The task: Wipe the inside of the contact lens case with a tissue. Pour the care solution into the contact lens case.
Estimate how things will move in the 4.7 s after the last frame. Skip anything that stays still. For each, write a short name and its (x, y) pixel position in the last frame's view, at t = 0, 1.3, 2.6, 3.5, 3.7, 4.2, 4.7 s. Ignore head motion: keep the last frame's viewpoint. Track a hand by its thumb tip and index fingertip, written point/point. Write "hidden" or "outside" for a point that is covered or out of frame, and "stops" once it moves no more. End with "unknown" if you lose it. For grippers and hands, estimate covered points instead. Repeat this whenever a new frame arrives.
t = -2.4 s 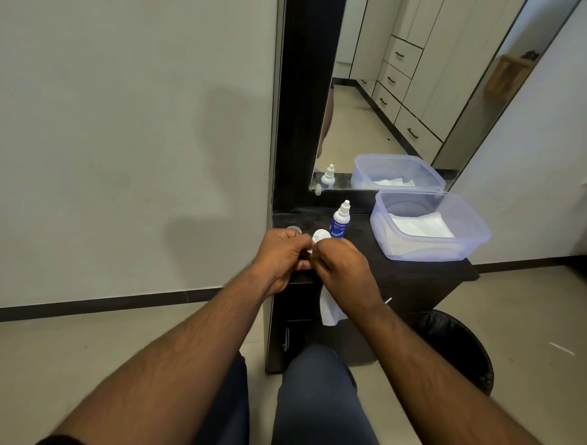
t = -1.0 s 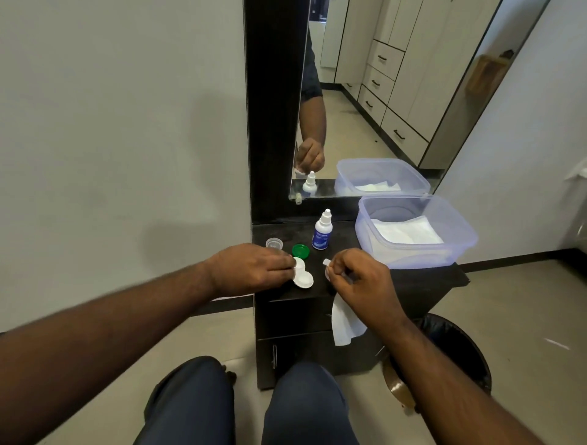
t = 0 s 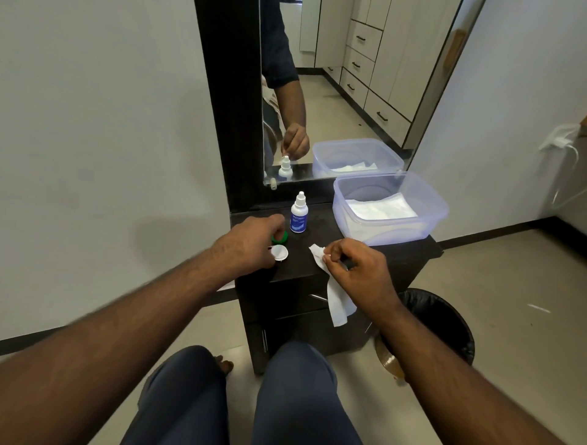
white tissue: (336, 292) (456, 307) hidden hidden hidden hidden hidden
small white bottle cap: (301, 198) (301, 198) (301, 198) (301, 194) (301, 194) (290, 170) (267, 212)
left hand: (274, 257)/(280, 237) (425, 259)/(418, 257) (278, 204)/(281, 186) (313, 191)/(299, 179) (303, 191)/(295, 171) (299, 174)/(295, 165) (273, 219)/(269, 203)
right hand: (327, 257)/(334, 262) (471, 294)/(470, 293) (305, 237)/(311, 217) (293, 218)/(296, 208) (291, 218)/(295, 203) (289, 218)/(297, 202) (289, 217)/(301, 200)

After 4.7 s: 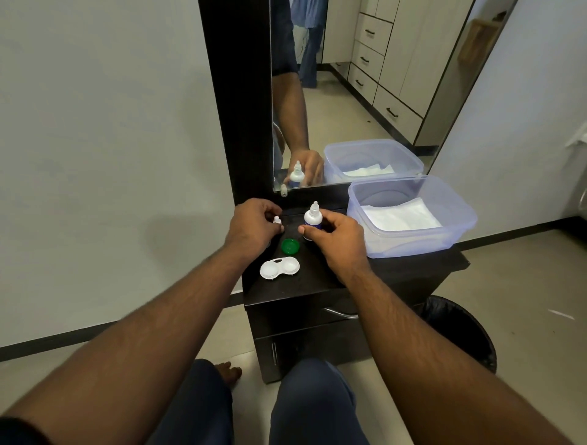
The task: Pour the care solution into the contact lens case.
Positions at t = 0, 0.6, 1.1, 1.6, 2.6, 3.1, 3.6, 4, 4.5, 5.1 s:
solution bottle with blue label: (312, 223) (315, 220) (300, 225) (287, 234) (285, 236) (295, 223) (290, 231) (288, 231) (285, 233) (293, 227)
left hand: (284, 228)/(279, 211) (278, 282)/(258, 245) (277, 281)/(261, 252) (277, 280)/(263, 251) (276, 276)/(267, 255) (277, 276)/(266, 254) stops
right hand: (301, 227)/(314, 208) (300, 225)/(308, 205) (293, 225)/(290, 216) (276, 243)/(278, 234) (279, 242)/(275, 236) (292, 220)/(290, 226) (286, 233)/(282, 229) (282, 233)/(280, 229) (280, 232)/(280, 230) (289, 227)/(285, 230)

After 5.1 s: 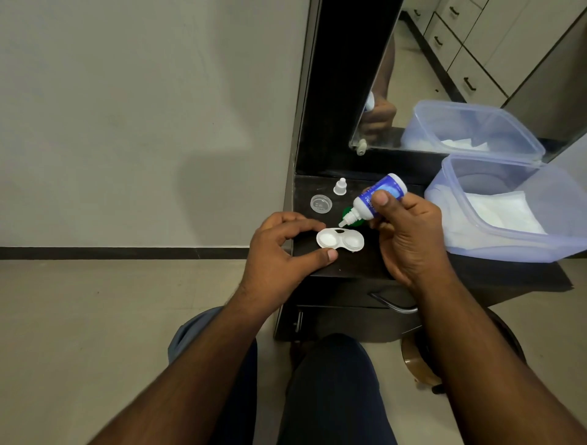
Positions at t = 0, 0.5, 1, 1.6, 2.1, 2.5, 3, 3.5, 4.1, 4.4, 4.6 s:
solution bottle with blue label: (379, 196) (369, 201) (375, 198) (404, 197) (388, 201) (386, 202) (399, 194) (399, 196) (390, 201) (387, 201) (399, 193)
right hand: (375, 195)/(368, 198) (365, 201)/(362, 193) (371, 195)/(365, 197) (396, 186)/(389, 194) (378, 194)/(374, 197) (377, 198)/(372, 198) (397, 187)/(385, 193) (395, 192)/(385, 196) (382, 199)/(376, 197) (380, 198)/(374, 198) (395, 192)/(386, 189)

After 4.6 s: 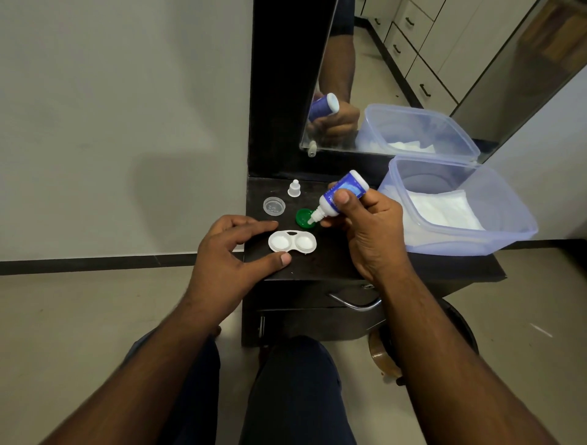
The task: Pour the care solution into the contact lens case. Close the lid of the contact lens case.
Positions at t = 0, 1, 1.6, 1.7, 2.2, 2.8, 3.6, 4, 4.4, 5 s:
solution bottle with blue label: (343, 194) (336, 202) (347, 190) (343, 188) (333, 193) (323, 197) (326, 196) stops
small white bottle cap: (294, 188) (294, 188) (294, 188) (294, 188) (294, 182) (331, 157) (335, 159) (340, 159) stops
left hand: (286, 255)/(277, 220) (287, 256)/(277, 222) (256, 197)/(257, 184) (264, 189)/(272, 172) (304, 184)/(297, 180) (339, 162)/(338, 142) (337, 162)/(337, 151) (346, 165)/(341, 158) (349, 165)/(340, 158) (341, 161)/(339, 162)
right hand: (338, 193)/(332, 190) (330, 198)/(325, 197) (335, 195)/(356, 181) (333, 193)/(360, 186) (322, 205)/(335, 176) (317, 207)/(325, 183) (320, 204)/(327, 183) stops

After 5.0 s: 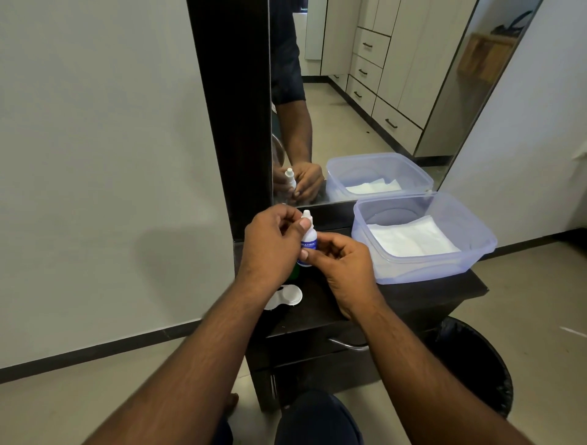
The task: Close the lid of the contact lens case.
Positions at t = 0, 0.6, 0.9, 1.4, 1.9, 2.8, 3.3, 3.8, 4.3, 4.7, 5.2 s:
small white bottle cap: (306, 217) (297, 223) (301, 228) (315, 226) stops
clear lens case lid: (258, 267) (258, 267) (258, 267) (258, 267) (254, 266) (264, 299) stops
left hand: (307, 217)/(306, 218) (307, 225)/(305, 218) (308, 233)/(309, 223) (266, 278)/(280, 239) (261, 276)/(273, 255) (277, 308)/(271, 283) (274, 307)/(270, 288) (279, 303)/(269, 285) (279, 305)/(272, 270) (278, 305)/(275, 284) (277, 309)/(278, 288)
right hand: (301, 253)/(304, 234) (297, 259)/(296, 236) (296, 261)/(296, 236) (305, 250)/(316, 228) (304, 264)/(302, 253) (289, 307)/(284, 282) (289, 306)/(283, 282) (288, 307)/(284, 284) (289, 306)/(285, 282) (290, 306)/(284, 282) (289, 297)/(287, 275)

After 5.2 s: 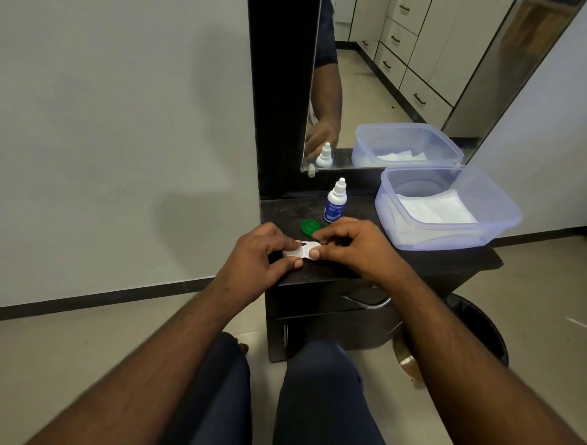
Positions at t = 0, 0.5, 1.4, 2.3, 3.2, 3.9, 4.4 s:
green lens case lid: (311, 227) (328, 239) (314, 247) stops
left hand: (300, 261)/(302, 242) (301, 260)/(301, 242) (302, 263)/(299, 242) (302, 263)/(297, 248) (303, 262)/(298, 246) (302, 262)/(298, 244) (301, 265)/(292, 219)
right hand: (312, 251)/(311, 232) (333, 248)/(329, 240) (318, 261)/(313, 234) (322, 258)/(328, 244) (315, 259)/(308, 236) (308, 260)/(312, 242) (309, 270)/(317, 218)

